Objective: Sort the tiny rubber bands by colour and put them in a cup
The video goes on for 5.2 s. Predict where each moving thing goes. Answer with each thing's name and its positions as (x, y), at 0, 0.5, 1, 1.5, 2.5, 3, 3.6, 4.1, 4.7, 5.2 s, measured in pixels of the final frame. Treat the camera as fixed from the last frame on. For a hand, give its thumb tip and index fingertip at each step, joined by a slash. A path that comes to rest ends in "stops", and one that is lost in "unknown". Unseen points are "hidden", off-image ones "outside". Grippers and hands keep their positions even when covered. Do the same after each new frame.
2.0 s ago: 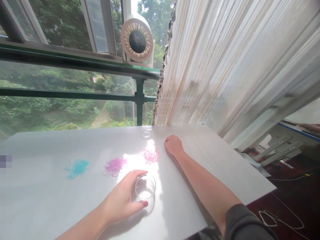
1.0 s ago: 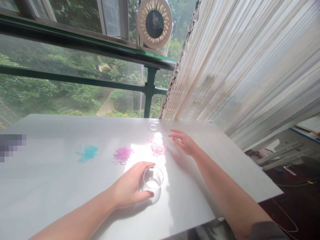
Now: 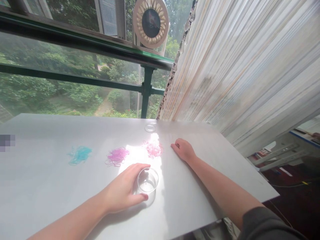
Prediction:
clear plastic cup: (147, 183) (149, 181) (150, 176) (149, 178) (149, 178) (150, 177) (150, 176) (147, 176) stops
bunch of yellow rubber bands: (169, 144) (165, 149) (159, 157) (156, 161) (149, 177) (150, 177) (150, 178) (147, 177) stops
left hand: (143, 194)/(149, 168) (148, 192)/(151, 166) (154, 192)/(153, 166) (154, 193)/(152, 166) (152, 189)/(152, 167) (151, 189)/(152, 165) (150, 189)/(150, 162) (146, 188)/(149, 163) stops
right hand: (173, 145)/(176, 149) (185, 130)/(188, 141) (164, 139)/(164, 160) (158, 146)/(159, 163) (156, 153)/(150, 163) (160, 153)/(151, 158) (178, 142)/(173, 137) (183, 149)/(180, 149) (186, 150)/(184, 153) (191, 156)/(187, 157)

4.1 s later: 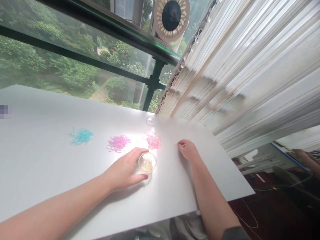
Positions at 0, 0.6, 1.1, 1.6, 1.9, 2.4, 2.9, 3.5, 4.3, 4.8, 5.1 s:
clear plastic cup: (147, 163) (146, 163) (146, 164) (146, 164) (146, 164) (144, 164) (146, 163) (147, 165) (146, 164) (142, 168) (144, 164)
bunch of pink rubber bands: (154, 141) (154, 141) (154, 141) (154, 141) (154, 141) (154, 141) (154, 141) (150, 140) (157, 140) (148, 153) (141, 164)
left hand: (146, 174)/(149, 153) (144, 174)/(149, 153) (144, 174)/(148, 152) (144, 174)/(149, 152) (145, 175)/(149, 153) (146, 176)/(150, 154) (145, 178)/(149, 153) (145, 180)/(149, 154) (147, 178)/(149, 153) (148, 178)/(147, 162) (148, 177)/(147, 160)
right hand: (180, 145)/(177, 145) (183, 147)/(180, 148) (187, 152)/(183, 152) (188, 154)/(183, 156) (178, 146)/(175, 147) (148, 163)/(148, 167) (156, 154)/(161, 132) (146, 139)/(144, 140) (158, 129)/(162, 142) (138, 157)/(145, 164) (140, 155)/(148, 160)

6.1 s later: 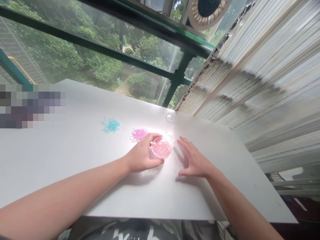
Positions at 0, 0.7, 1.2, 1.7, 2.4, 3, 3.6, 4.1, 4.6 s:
clear plastic cup: (161, 149) (163, 173) (161, 177) (161, 168) (161, 167) (159, 162) stops
bunch of pink rubber bands: (161, 149) (163, 173) (161, 178) (160, 168) (161, 168) (159, 163) stops
left hand: (162, 160)/(162, 138) (154, 187)/(170, 163) (152, 195)/(168, 168) (156, 182)/(168, 159) (157, 181)/(169, 159) (157, 175)/(166, 153) stops
right hand: (177, 172)/(178, 139) (170, 139)/(166, 141) (167, 143)/(164, 145) (175, 149)/(177, 135) (176, 161)/(168, 162) (182, 150)/(178, 155) (174, 153)/(164, 149) (173, 166)/(176, 171) (185, 159)/(183, 161)

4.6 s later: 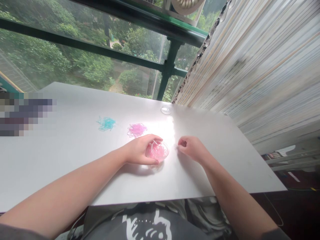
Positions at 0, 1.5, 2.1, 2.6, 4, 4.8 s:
clear plastic cup: (158, 152) (156, 153) (121, 154) (117, 154) (145, 148) (147, 147)
bunch of pink rubber bands: (158, 152) (156, 153) (121, 154) (117, 153) (145, 150) (146, 148)
bunch of purple rubber bands: (137, 129) (137, 129) (137, 129) (137, 136) (147, 141) (148, 139)
left hand: (157, 163)/(163, 142) (156, 165)/(162, 143) (120, 167)/(125, 141) (117, 165)/(120, 141) (149, 157)/(146, 142) (151, 155)/(149, 138)
right hand: (182, 148)/(181, 150) (168, 147)/(164, 151) (140, 144)/(142, 121) (133, 135)/(130, 137) (143, 124)/(150, 137) (146, 120)/(151, 133)

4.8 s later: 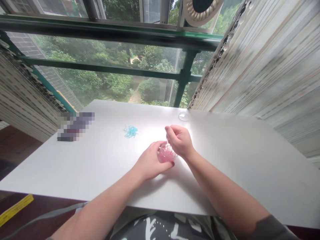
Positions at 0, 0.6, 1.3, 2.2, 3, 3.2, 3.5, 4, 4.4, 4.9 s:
clear plastic cup: (167, 154) (166, 154) (166, 150) (162, 146) (143, 147) (143, 147) (144, 147) (145, 148) stops
bunch of purple rubber bands: (169, 147) (166, 149) (167, 148) (162, 144) (144, 145) (144, 145) (144, 145) (144, 146) stops
left hand: (172, 162)/(169, 145) (173, 161)/(170, 151) (170, 158)/(167, 140) (166, 154)/(161, 135) (148, 152)/(144, 137) (149, 152)/(145, 137) (149, 153)/(146, 138) (149, 154)/(146, 139) (149, 155)/(146, 139) (151, 155)/(148, 140)
right hand: (166, 128)/(172, 141) (165, 139)/(165, 146) (171, 124)/(168, 127) (179, 120)/(169, 118) (162, 174)/(155, 152) (172, 173)/(170, 163) (184, 179)/(181, 149) (162, 151)/(160, 137) (173, 133)/(171, 130) (169, 150)/(167, 149)

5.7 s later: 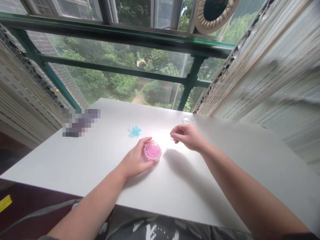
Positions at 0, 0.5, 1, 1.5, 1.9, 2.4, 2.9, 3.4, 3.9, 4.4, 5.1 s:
bunch of turquoise rubber bands: (134, 131) (134, 131) (134, 131) (134, 131) (134, 131) (134, 131) (134, 131) (138, 133) (140, 135) hidden hidden
left hand: (155, 161)/(152, 139) (155, 162)/(153, 139) (147, 163)/(143, 140) (132, 156)/(132, 160) (143, 147)/(143, 149) (144, 144)/(149, 143) (132, 135)/(127, 125) (142, 134)/(142, 130) (143, 134)/(143, 137) (136, 122)/(134, 131) (168, 136)/(162, 146)
right hand: (172, 138)/(170, 139) (157, 145)/(158, 148) (179, 150)/(168, 145) (174, 147)/(171, 151) (181, 147)/(180, 151) (180, 144)/(178, 147) (158, 146)/(154, 148) (159, 150)/(159, 155) (158, 151)/(158, 156) (169, 154)/(166, 142) (156, 159)/(155, 148)

